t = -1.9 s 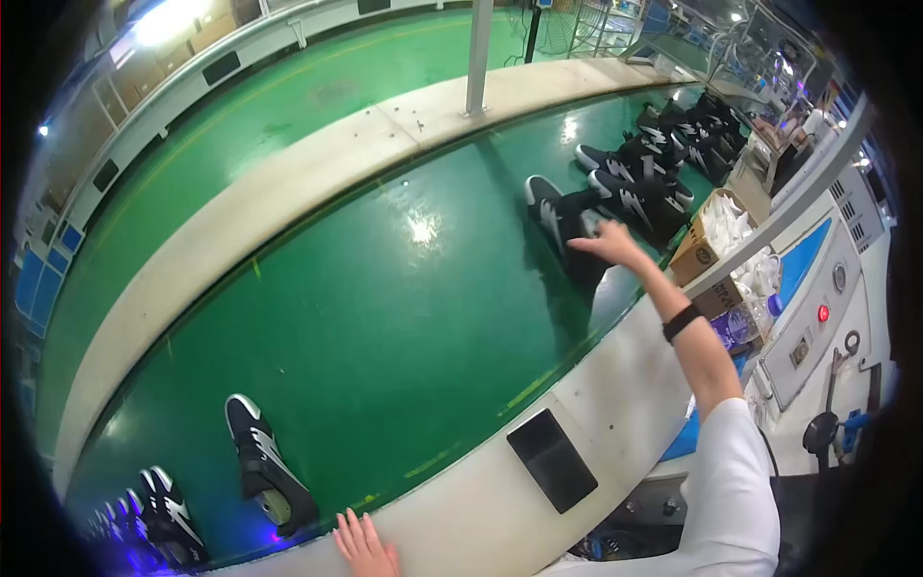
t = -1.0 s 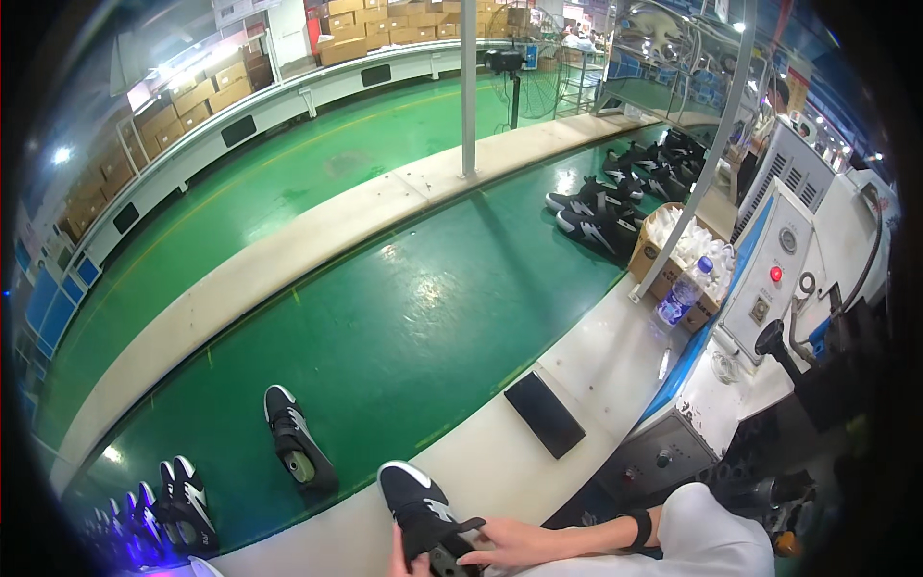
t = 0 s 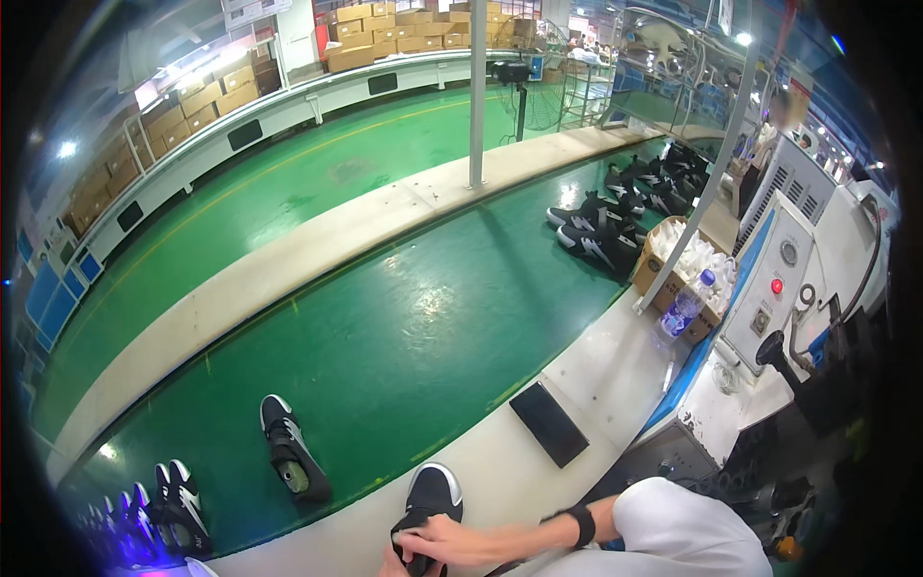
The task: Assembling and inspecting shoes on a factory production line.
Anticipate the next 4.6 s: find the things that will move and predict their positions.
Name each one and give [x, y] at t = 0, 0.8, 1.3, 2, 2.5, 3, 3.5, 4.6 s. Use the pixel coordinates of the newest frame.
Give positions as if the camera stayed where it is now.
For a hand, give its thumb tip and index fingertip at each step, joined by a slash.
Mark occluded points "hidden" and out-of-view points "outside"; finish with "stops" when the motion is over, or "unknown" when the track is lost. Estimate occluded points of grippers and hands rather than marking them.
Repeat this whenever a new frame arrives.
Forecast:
black and white strapped shoe: [428, 519] [433, 520] [420, 536] [416, 542] [419, 535] [418, 518] [423, 508] [263, 466]
black and white strapped shoe: [596, 248] [596, 248] hidden hidden hidden hidden hidden [553, 269]
left hand: [432, 565]/[411, 546] [382, 548]/[382, 549] outside/[440, 572] outside/[454, 557] [444, 566]/[423, 551] [391, 532]/[375, 525] [374, 516]/[372, 512] [408, 528]/[382, 497]
right hand: [399, 568]/[402, 562] [406, 558]/[406, 542] [455, 547]/[404, 528] [455, 536]/[402, 531] [447, 549]/[409, 534] [394, 505]/[383, 503] [407, 549]/[386, 534] [561, 277]/[577, 273]

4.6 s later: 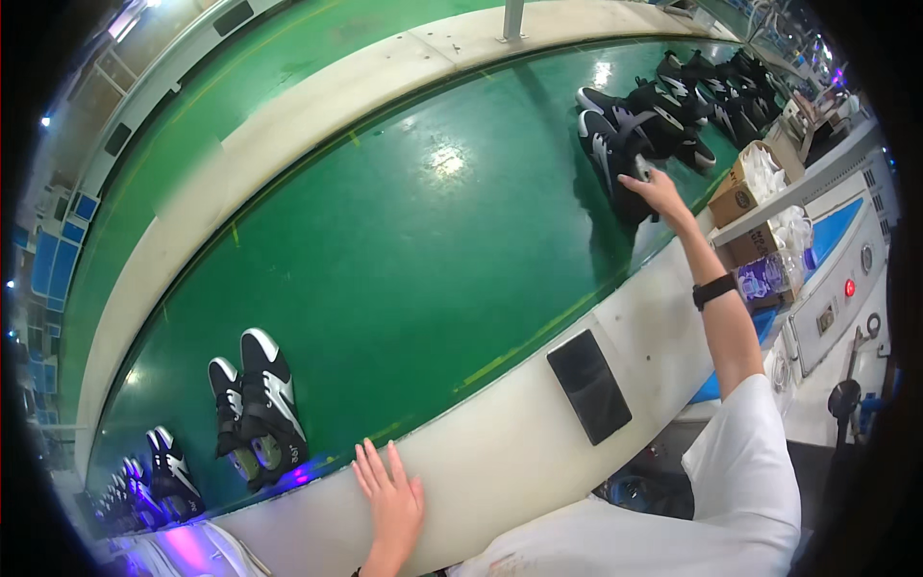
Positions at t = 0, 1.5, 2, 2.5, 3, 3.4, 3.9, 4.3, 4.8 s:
black and white strapped shoe: [616, 166] [411, 515] [430, 505] [412, 506] [402, 506] [370, 502] [312, 522] [321, 513] [321, 513]
black and white strapped shoe: [623, 115] [623, 115] [623, 115] [623, 115] [623, 115] [623, 115] [623, 115] [590, 143] [511, 212]
left hand: [416, 480]/[388, 446] [468, 503]/[393, 489] [440, 521]/[430, 513] [445, 537]/[422, 527] [373, 509]/[355, 502] [333, 522]/[324, 514] [374, 552]/[361, 534] [453, 516]/[411, 478] [455, 489]/[413, 457]
right hand: [622, 177]/[639, 173] [433, 524]/[428, 519] [479, 499]/[463, 487] [452, 490]/[429, 475] [377, 515]/[369, 517] [425, 532]/[391, 523] [631, 147]/[655, 119] [601, 154]/[617, 134] [518, 219]/[525, 218]

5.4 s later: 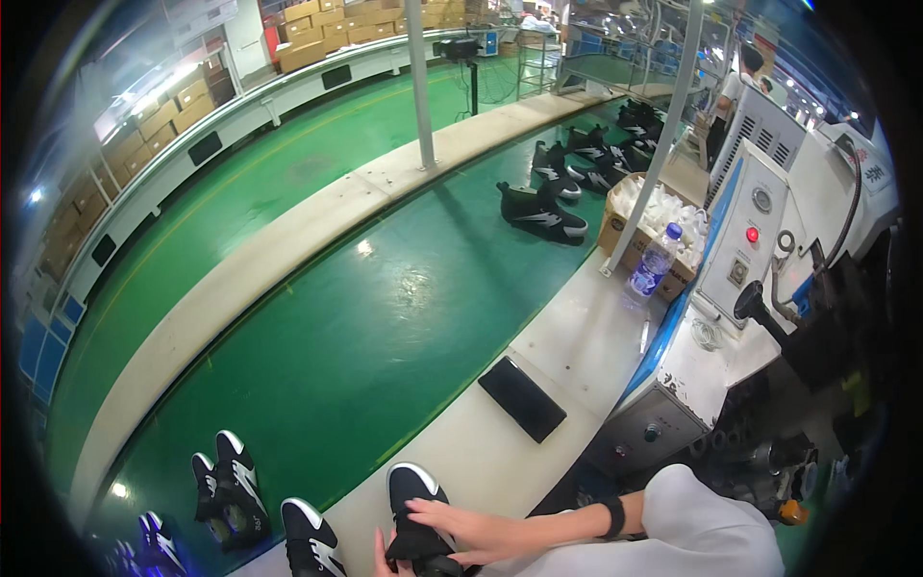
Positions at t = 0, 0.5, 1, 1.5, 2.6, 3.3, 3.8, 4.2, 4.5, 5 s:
black and white strapped shoe: [420, 522] [424, 514] [426, 516] [410, 538] [418, 526] [413, 514] [359, 551] [340, 552] [330, 560] [311, 560]
black and white strapped shoe: [541, 213] [541, 213] [541, 213] [541, 213] [541, 213] [541, 213] [541, 213] [522, 227] [503, 234] [395, 430]
left hand: [397, 551]/[391, 538] [415, 563]/[407, 547] [438, 546]/[415, 517] [387, 526]/[388, 526] [440, 537]/[416, 529] [390, 522]/[369, 520] outside outside outside [363, 528]/[335, 514]
right hand: [442, 559]/[414, 518] [418, 561]/[396, 550] [429, 554]/[409, 545] [432, 557]/[404, 531] [452, 532]/[409, 515] [378, 521]/[381, 517] [423, 428]/[400, 410] [539, 237]/[547, 214] [516, 243]/[522, 225] [436, 413]/[402, 398]

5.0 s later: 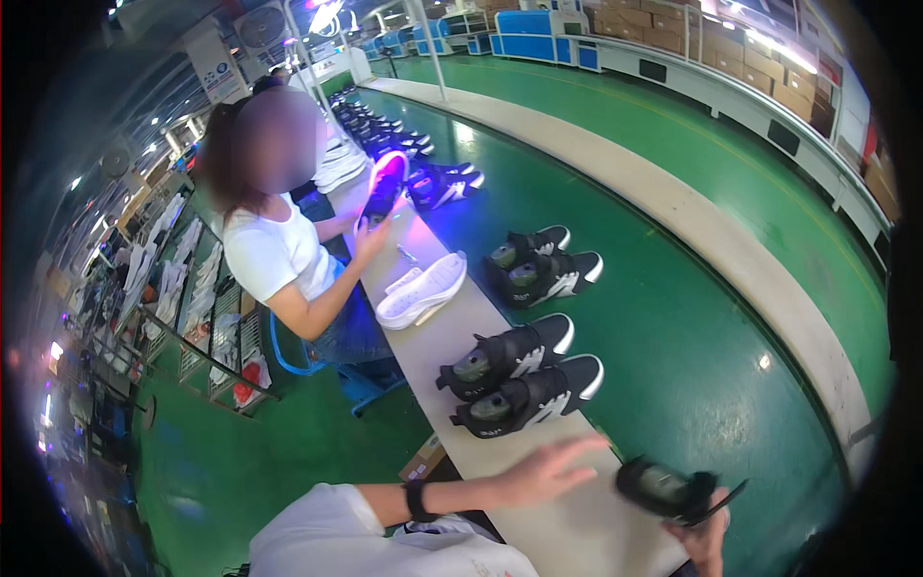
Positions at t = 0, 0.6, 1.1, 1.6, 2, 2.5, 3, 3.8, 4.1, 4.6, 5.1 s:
black and white strapped shoe: [529, 397] [529, 397] [529, 397] [529, 397] [529, 397] [529, 397] [538, 403] [637, 378] stops
black and white strapped shoe: [671, 492] [587, 519] [581, 520] [595, 525] [594, 526] [592, 530] [561, 524] [576, 372] [603, 332] stops
black and white strapped shoe: hidden hidden hidden hidden hidden hidden hidden hidden hidden [810, 534] [759, 468]
left hand: [590, 474]/[604, 446] [586, 496]/[589, 491] [519, 567]/[538, 556] [572, 536]/[586, 517] [575, 532]/[578, 521] [576, 537]/[586, 523] [542, 537]/[554, 519] [587, 380]/[587, 362] [605, 475]/[624, 474] [549, 520]/[596, 494] [546, 491]/[583, 474]
right hand: [672, 522]/[693, 492] [612, 543]/[602, 515] [591, 544]/[598, 507] [570, 538]/[588, 514] [607, 548]/[614, 536] [579, 494]/[584, 493] [491, 408]/[509, 383] [700, 414]/[722, 387] unknown

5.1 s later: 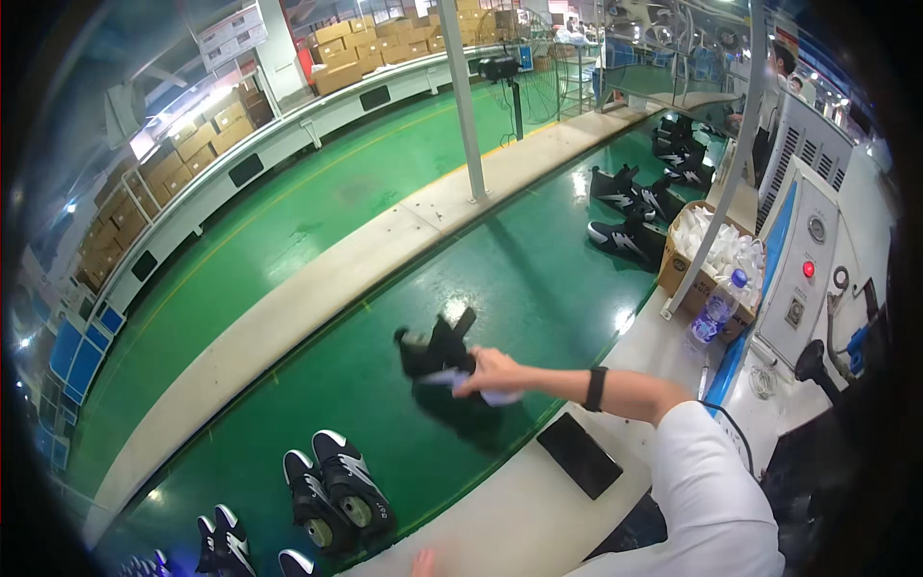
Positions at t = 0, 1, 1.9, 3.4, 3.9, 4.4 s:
black and white strapped shoe: [297, 564] [297, 564] [297, 564] outside outside outside
black and white strapped shoe: [454, 361] [479, 567] [501, 542] [487, 564] [480, 560] [455, 532]
left hand: outside/[436, 551] outside outside/[465, 573] outside outside outside
right hand: [459, 394]/[470, 358] outside [500, 573]/[472, 556] outside/[453, 574] outside outside/[411, 555]

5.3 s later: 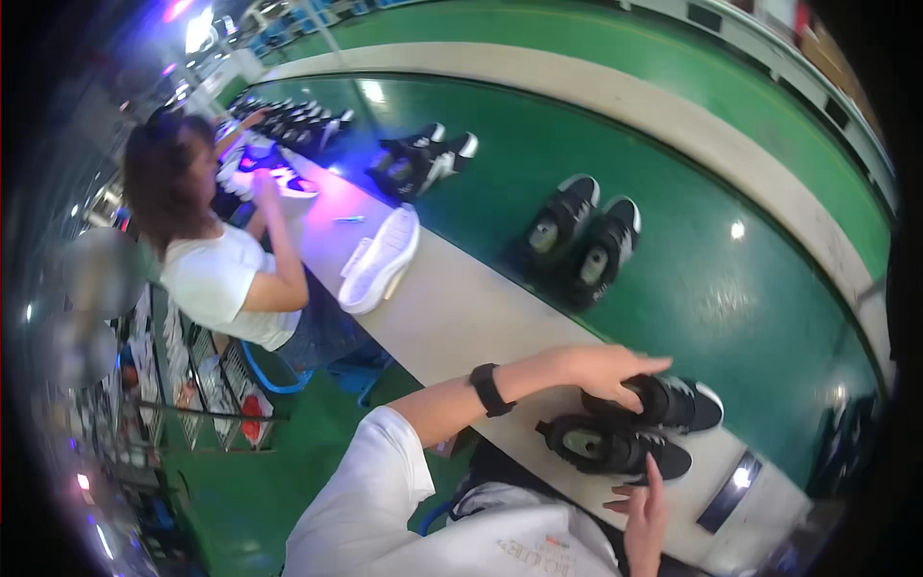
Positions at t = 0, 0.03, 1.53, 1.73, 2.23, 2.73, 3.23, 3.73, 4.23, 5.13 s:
black and white strapped shoe: [616, 449] [617, 448] [651, 337] [668, 276] stops
black and white strapped shoe: [656, 402] [656, 403] [604, 311] [625, 259] stops
black and white strapped shoe: hidden hidden [825, 436] [825, 436] [825, 436] [806, 403] [635, 428] [605, 439] [622, 443] [617, 458]
left hand: [634, 402]/[662, 363] [632, 405]/[655, 370] [624, 358]/[624, 315] [603, 357]/[624, 330] [543, 438]/[558, 398] [572, 441]/[591, 400] [622, 472]/[628, 422] [601, 408]/[609, 399] [596, 480]/[623, 424] [610, 424]/[607, 425]
right hand: [643, 488]/[651, 458] [633, 490]/[647, 456] [666, 359]/[706, 339] [777, 338]/[803, 332] [818, 458]/[822, 468] [812, 404]/[812, 401] [617, 503]/[655, 471] [612, 464]/[629, 439] [617, 466]/[613, 438] [611, 462]/[614, 439]

